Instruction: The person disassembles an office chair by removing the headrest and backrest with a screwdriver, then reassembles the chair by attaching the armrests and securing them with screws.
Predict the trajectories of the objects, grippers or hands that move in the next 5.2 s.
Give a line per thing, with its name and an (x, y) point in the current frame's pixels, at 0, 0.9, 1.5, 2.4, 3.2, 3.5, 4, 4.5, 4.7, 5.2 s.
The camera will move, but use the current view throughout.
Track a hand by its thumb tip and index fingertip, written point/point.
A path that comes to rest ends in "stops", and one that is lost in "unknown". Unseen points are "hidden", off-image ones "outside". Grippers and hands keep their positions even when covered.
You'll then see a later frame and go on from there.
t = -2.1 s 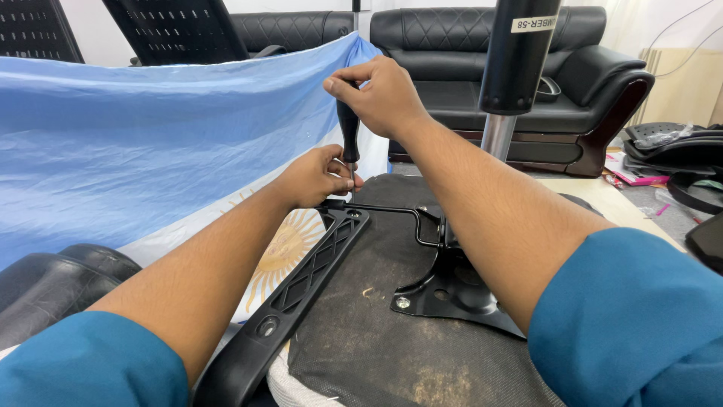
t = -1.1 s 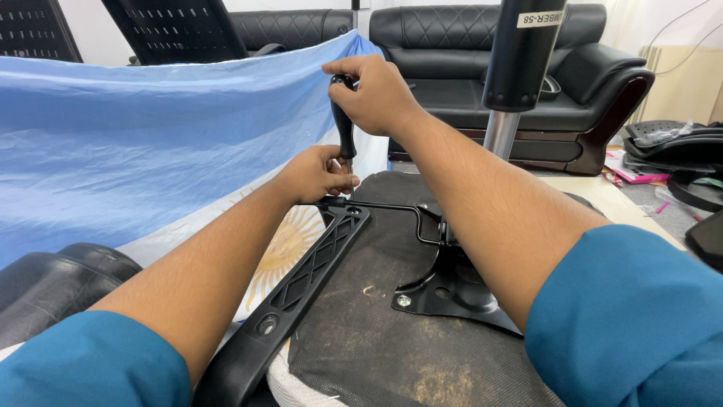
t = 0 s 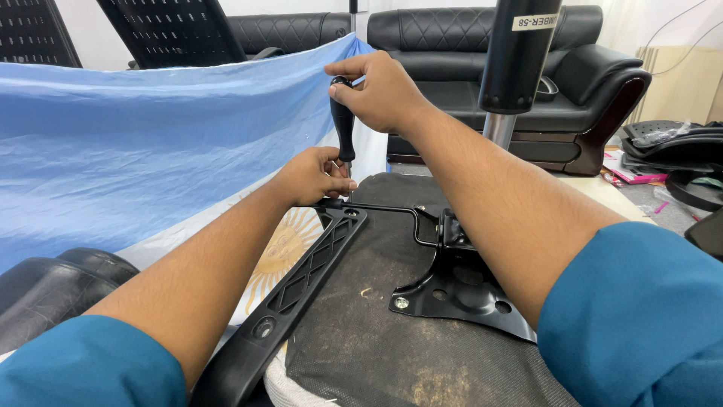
black-handled screwdriver: (346, 147) (341, 146) (343, 143) (360, 141) (359, 141) (359, 141) (354, 140) (348, 139) (350, 141) (353, 137)
left hand: (354, 185)/(348, 178) (354, 183)/(349, 169) (353, 184)/(348, 172) (293, 183)/(318, 202) (355, 244)/(321, 217) (354, 245)/(331, 222) (357, 242)/(325, 222) (357, 248)/(334, 220) (355, 247)/(333, 234) (355, 247)/(335, 232)
right hand: (334, 91)/(328, 73) (321, 91)/(319, 81) (327, 87)/(321, 75) (339, 76)/(341, 70) (348, 90)/(351, 77) (355, 78)/(349, 65) (343, 74)/(337, 63) (335, 109)/(332, 64) (336, 107)/(332, 61) (342, 102)/(342, 53)

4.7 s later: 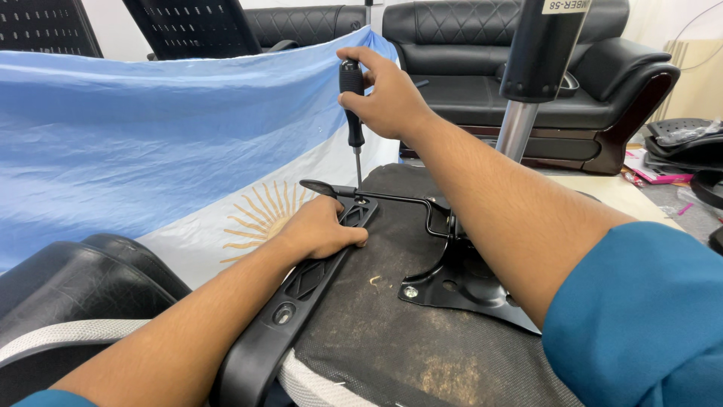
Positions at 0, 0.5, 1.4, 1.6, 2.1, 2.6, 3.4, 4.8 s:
black-handled screwdriver: (356, 133) (360, 130) (359, 130) (356, 130) (359, 131) (360, 130) (371, 114) (337, 81)
small silver screw: (360, 200) (362, 199) (362, 198) (361, 199) (362, 200) (360, 199) (360, 185) (228, 167)
left hand: (360, 241)/(339, 228) (361, 240)/(341, 226) (362, 241)/(339, 211) (362, 241)/(339, 213) (363, 243)/(337, 211) (362, 243)/(337, 211) (324, 203)/(310, 212) (236, 179)/(224, 166)
right hand: (342, 99)/(339, 52) (349, 94)/(349, 43) (351, 73)/(345, 49) (333, 78)/(338, 56) (343, 77)/(345, 60) (352, 69)/(349, 48) (361, 82)/(372, 24) (361, 36)/(367, 47)

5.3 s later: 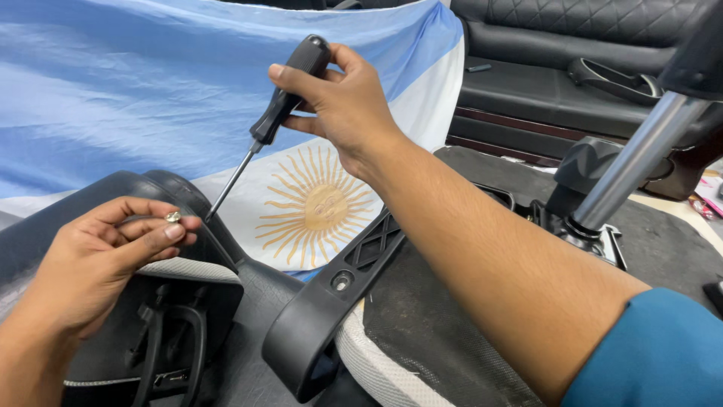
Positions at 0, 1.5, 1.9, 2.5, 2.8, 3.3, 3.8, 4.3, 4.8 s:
black-handled screwdriver: (267, 127) (248, 134) (344, 84) (436, 78) (450, 53) (469, 77) (445, 111) stops
black plastic armrest: (364, 256) (364, 256) (364, 256) (364, 256) (364, 256) (345, 251) (324, 248) (307, 244) (289, 224)
right hand: (275, 73)/(296, 57) (254, 83)/(278, 67) (382, 37)/(387, 56) (515, 18)/(491, 53) (510, 39)/(484, 74) (455, 105)/(448, 105) (436, 122)/(433, 137) stops

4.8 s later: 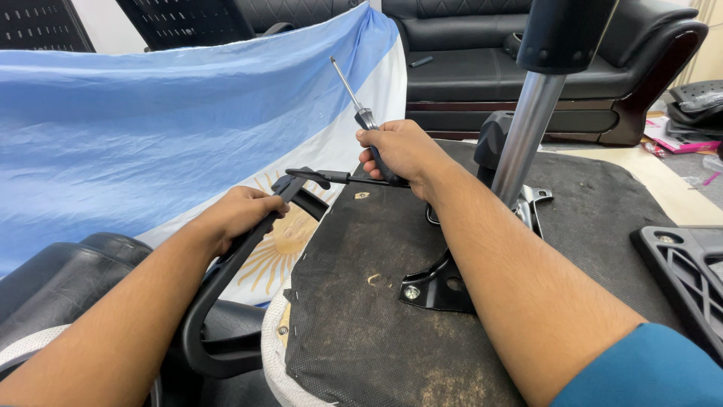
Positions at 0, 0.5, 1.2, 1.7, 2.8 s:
black-handled screwdriver: (366, 120) (364, 117) (278, 179) (247, 198) (228, 215)
black plastic armrest: (235, 262) (243, 254) (225, 247) (106, 295) (35, 353)
left hand: (285, 208)/(284, 217) (270, 206)/(261, 195) (228, 200)/(224, 201) (147, 242)/(152, 224) (25, 379)/(36, 323)
right hand: (359, 133)/(361, 149) (357, 132)/(360, 146) (271, 196)/(270, 215) (228, 215)/(237, 227) (220, 237)/(220, 237)

